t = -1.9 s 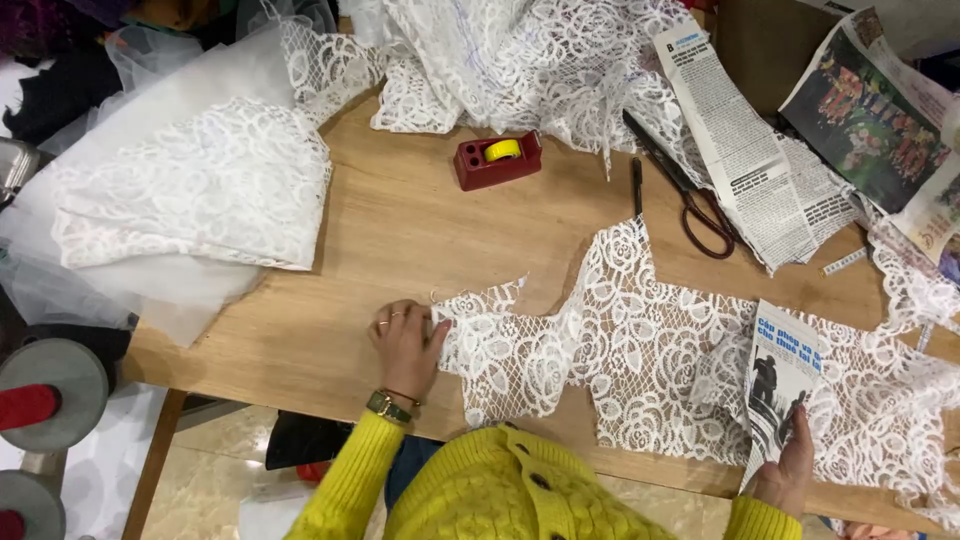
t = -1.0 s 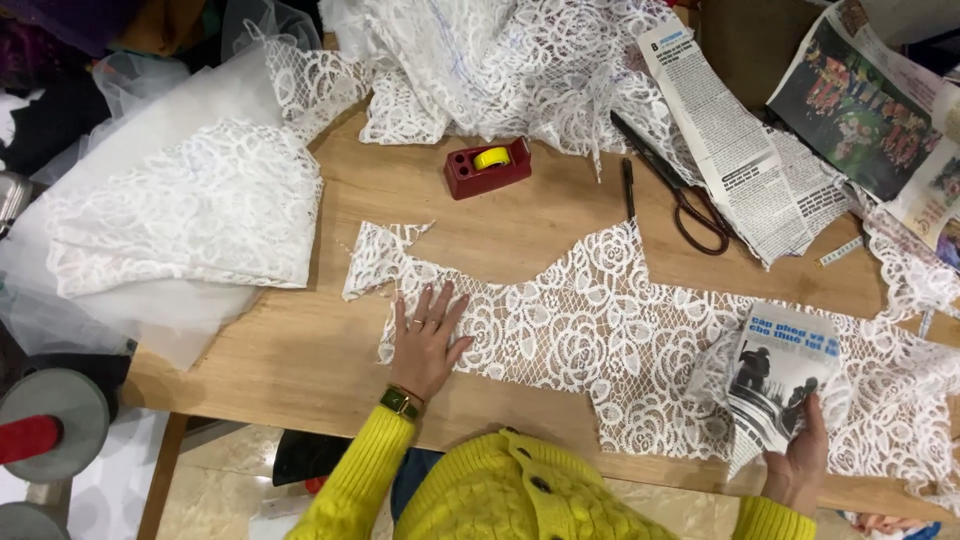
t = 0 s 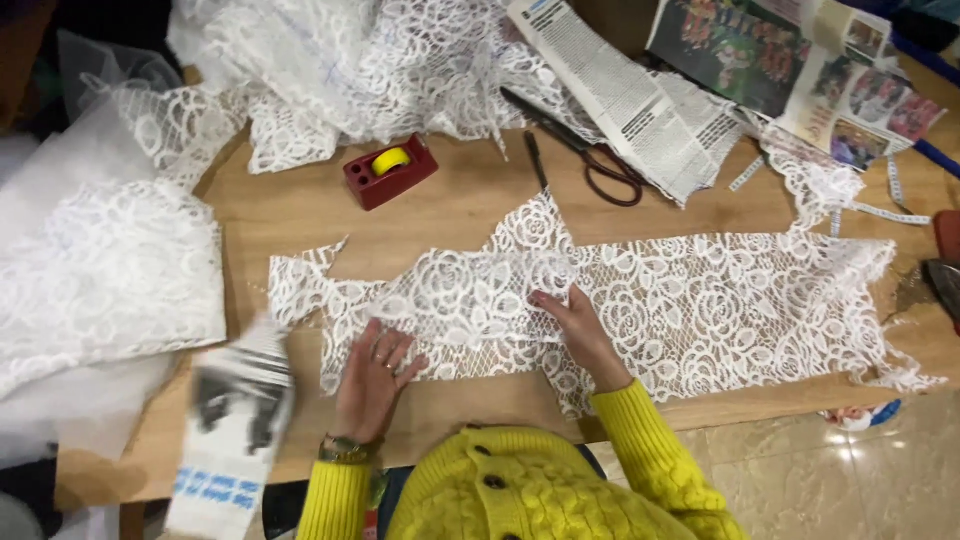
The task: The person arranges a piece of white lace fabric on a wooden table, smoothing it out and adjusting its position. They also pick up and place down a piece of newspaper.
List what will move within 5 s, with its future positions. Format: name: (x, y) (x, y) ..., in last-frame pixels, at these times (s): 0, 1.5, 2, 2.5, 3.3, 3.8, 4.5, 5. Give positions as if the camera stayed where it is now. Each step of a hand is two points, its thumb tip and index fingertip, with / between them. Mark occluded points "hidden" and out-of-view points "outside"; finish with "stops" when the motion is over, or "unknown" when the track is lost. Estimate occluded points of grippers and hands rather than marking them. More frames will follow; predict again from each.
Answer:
small white lace piece: (468, 300) (426, 376) (349, 377) (451, 396) (459, 356) (460, 365) stops
left hand: (356, 337)/(377, 318) (357, 391)/(354, 382) (308, 419)/(331, 402) (481, 433)/(492, 412) (372, 373)/(366, 363) (378, 372)/(376, 362) (382, 378)/(381, 368) (380, 378)/(379, 370)
right hand: (536, 299)/(554, 282) (484, 384)/(488, 358) (487, 394)/(476, 359) (487, 431)/(482, 402) (545, 331)/(557, 325) (552, 281)/(555, 271) (563, 333)/(549, 326) (563, 334)/(550, 328)

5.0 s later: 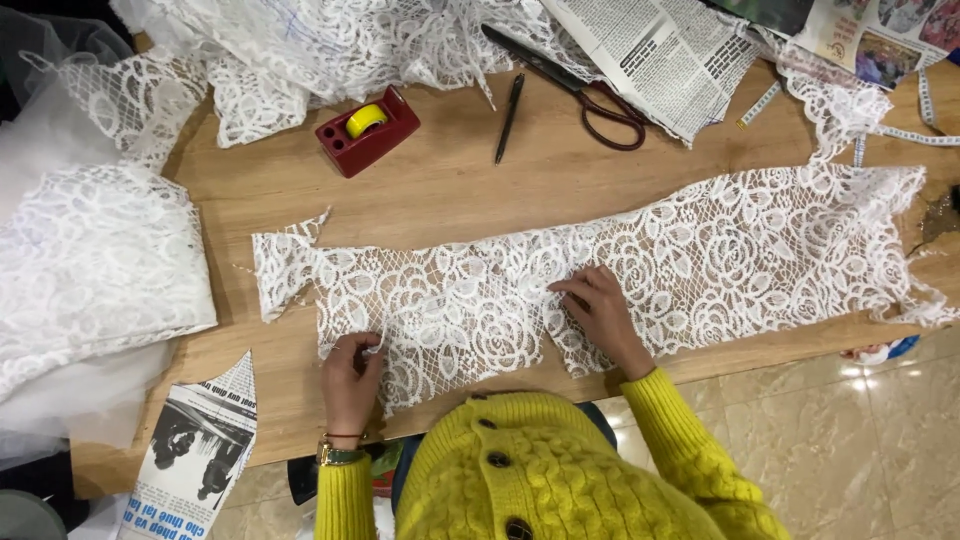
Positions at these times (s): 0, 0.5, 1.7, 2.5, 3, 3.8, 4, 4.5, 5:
small white lace piece: (462, 333) (461, 331) (450, 322) (394, 309) (389, 308) (398, 303) (402, 297) (444, 313) (442, 308)
left hand: (379, 352)/(377, 344) (378, 352)/(376, 343) (360, 347)/(356, 336) (289, 311)/(292, 290) (292, 310)/(284, 317) (298, 300)/(299, 312) (289, 303)/(295, 287) (316, 313)/(312, 306) (353, 300)/(346, 301)
right hand: (565, 294)/(551, 289) (583, 314)/(570, 310) (527, 283)/(532, 276) (505, 364)/(507, 363) (503, 355)/(507, 358) (513, 344)/(510, 348) (540, 321)/(536, 321) (551, 254)/(559, 245) (511, 268)/(512, 251)

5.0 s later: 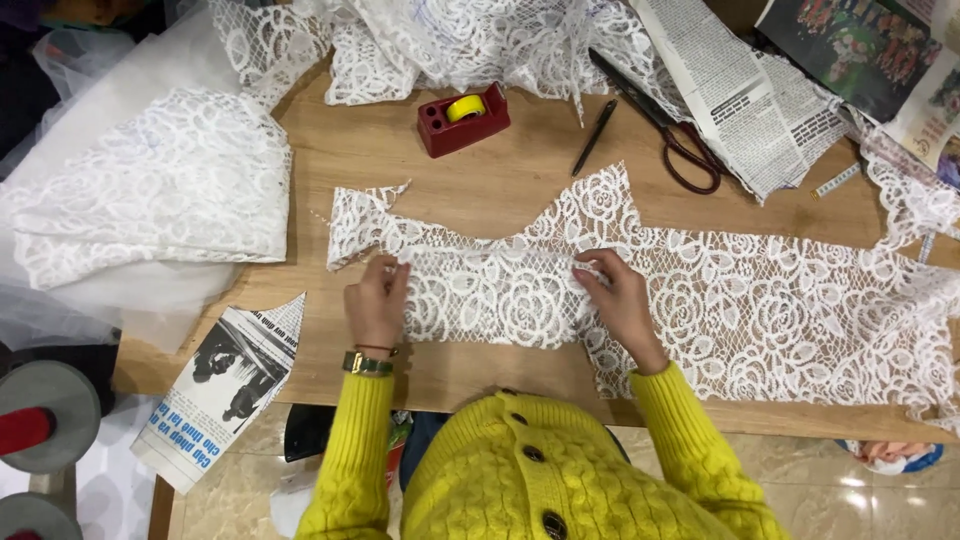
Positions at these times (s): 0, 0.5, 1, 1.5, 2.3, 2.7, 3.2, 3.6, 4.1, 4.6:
small white lace piece: (492, 297) (486, 290) (488, 293) (487, 290) (468, 289) stops
left hand: (409, 270)/(402, 270) (403, 257)/(395, 258) (412, 263)/(390, 246) (493, 296)/(485, 256) (383, 310)/(366, 308) (399, 304)/(381, 307) (392, 302)/(376, 304) (388, 305)/(374, 308) (364, 274)/(352, 259) (306, 231)/(295, 203)
right hand: (568, 275)/(572, 259) (560, 273)/(561, 257) (557, 267)/(559, 246) (488, 304)/(483, 257) (548, 273)/(555, 251) (542, 273)/(547, 266) (538, 271)/(542, 259) stops

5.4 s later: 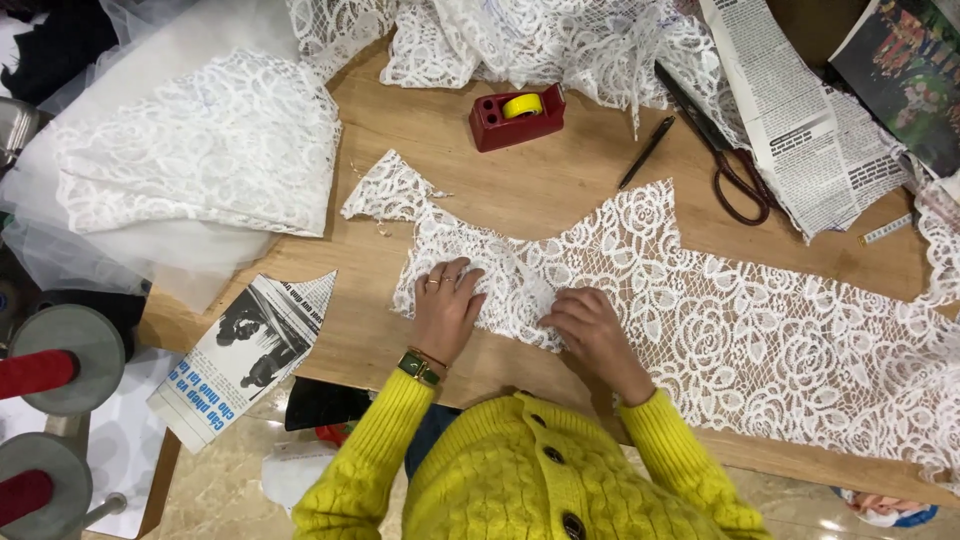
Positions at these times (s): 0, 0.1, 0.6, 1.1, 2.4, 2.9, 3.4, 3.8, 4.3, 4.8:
small white lace piece: (501, 288) (501, 288) (514, 287) (516, 289) (503, 280) (495, 301) (510, 308) (509, 306) (510, 305) (510, 313)
left hand: (482, 295)/(481, 273) (483, 295)/(480, 272) (482, 294)/(473, 273) (481, 293)/(471, 272) (557, 371)/(564, 318) (534, 345)/(533, 310) (508, 317)/(501, 280) stops
right hand: (555, 324)/(543, 322) (551, 328)/(538, 329) (590, 274)/(588, 254) (591, 270)/(588, 257) (545, 257)/(558, 256) (537, 357)/(529, 344) (486, 264)/(493, 232) (486, 241)/(498, 236) (497, 261)/(504, 245) (505, 248)/(507, 230)

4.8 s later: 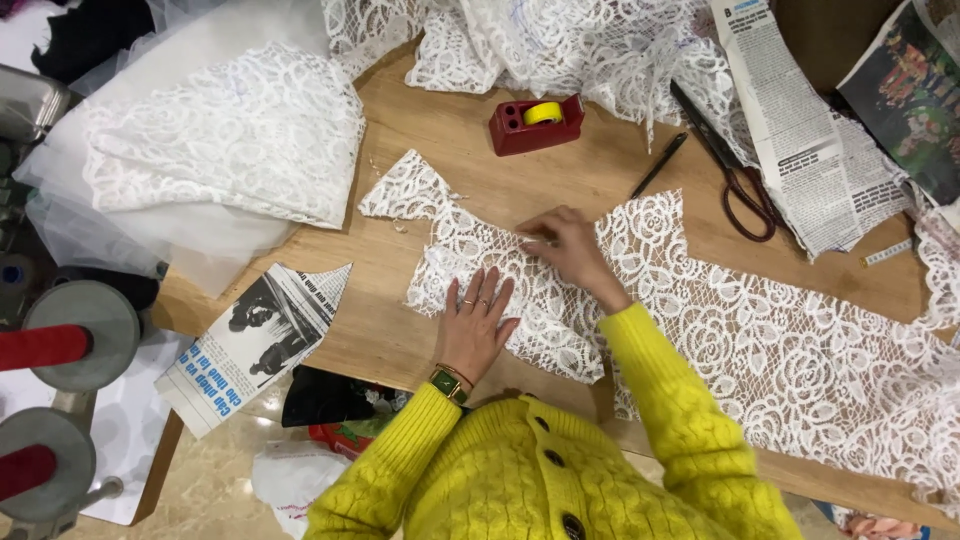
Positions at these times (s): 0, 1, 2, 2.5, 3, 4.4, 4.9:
long white lace fabric: (687, 342) (671, 330) (688, 342) stops
small white lace piece: (521, 315) (507, 304) (505, 334) (506, 315) (525, 293) (517, 293) (516, 294)
left hand: (519, 320)/(510, 283) (635, 367)/(651, 312) (473, 290)/(478, 262) (426, 282)/(441, 260) (453, 248)/(447, 240) (437, 237)/(434, 216) (433, 234)/(434, 215)
right hand: (520, 251)/(522, 234) (654, 200)/(682, 217) (560, 375)/(544, 353) (564, 345)/(565, 344) (610, 320)/(636, 307) (620, 306)/(619, 300) (619, 307)/(617, 300)

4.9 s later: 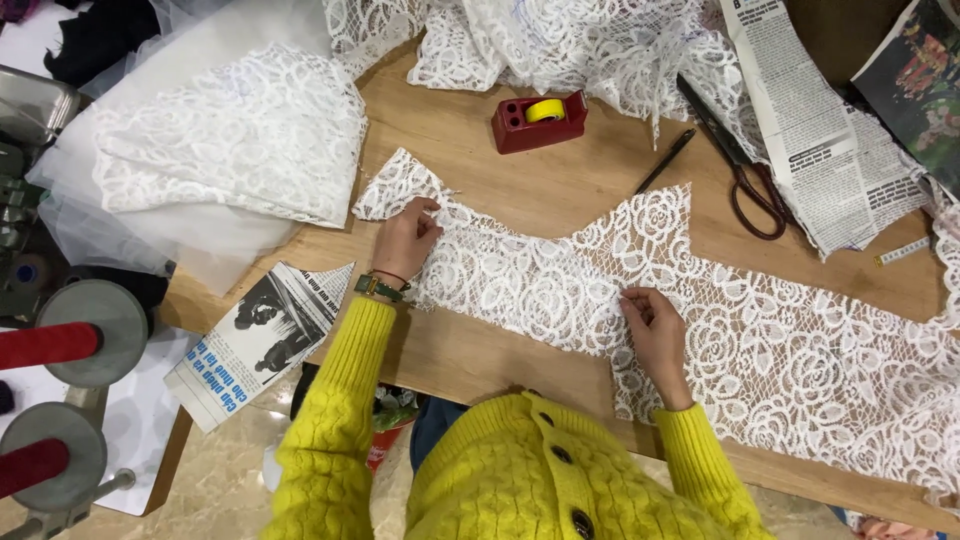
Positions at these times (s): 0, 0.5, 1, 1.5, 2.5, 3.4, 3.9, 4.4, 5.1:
small white lace piece: (519, 291) (522, 287) (540, 289) (534, 289) (500, 286) (518, 282) (518, 284) (519, 281) (518, 289)
left hand: (436, 232)/(437, 212) (436, 235)/(435, 214) (539, 298)/(539, 257) (544, 301)/(533, 255) (400, 280)/(393, 254) (435, 282)/(420, 285) (433, 283)/(418, 286) (433, 285)/(417, 289) (425, 287)/(414, 290)
right hand: (623, 305)/(621, 298) (624, 301)/(624, 293) (568, 293)/(578, 258) (540, 314)/(546, 270) (542, 317)/(546, 273) (585, 329)/(585, 297) (605, 299)/(616, 278) (608, 284)/(617, 286) (608, 287)/(618, 283)

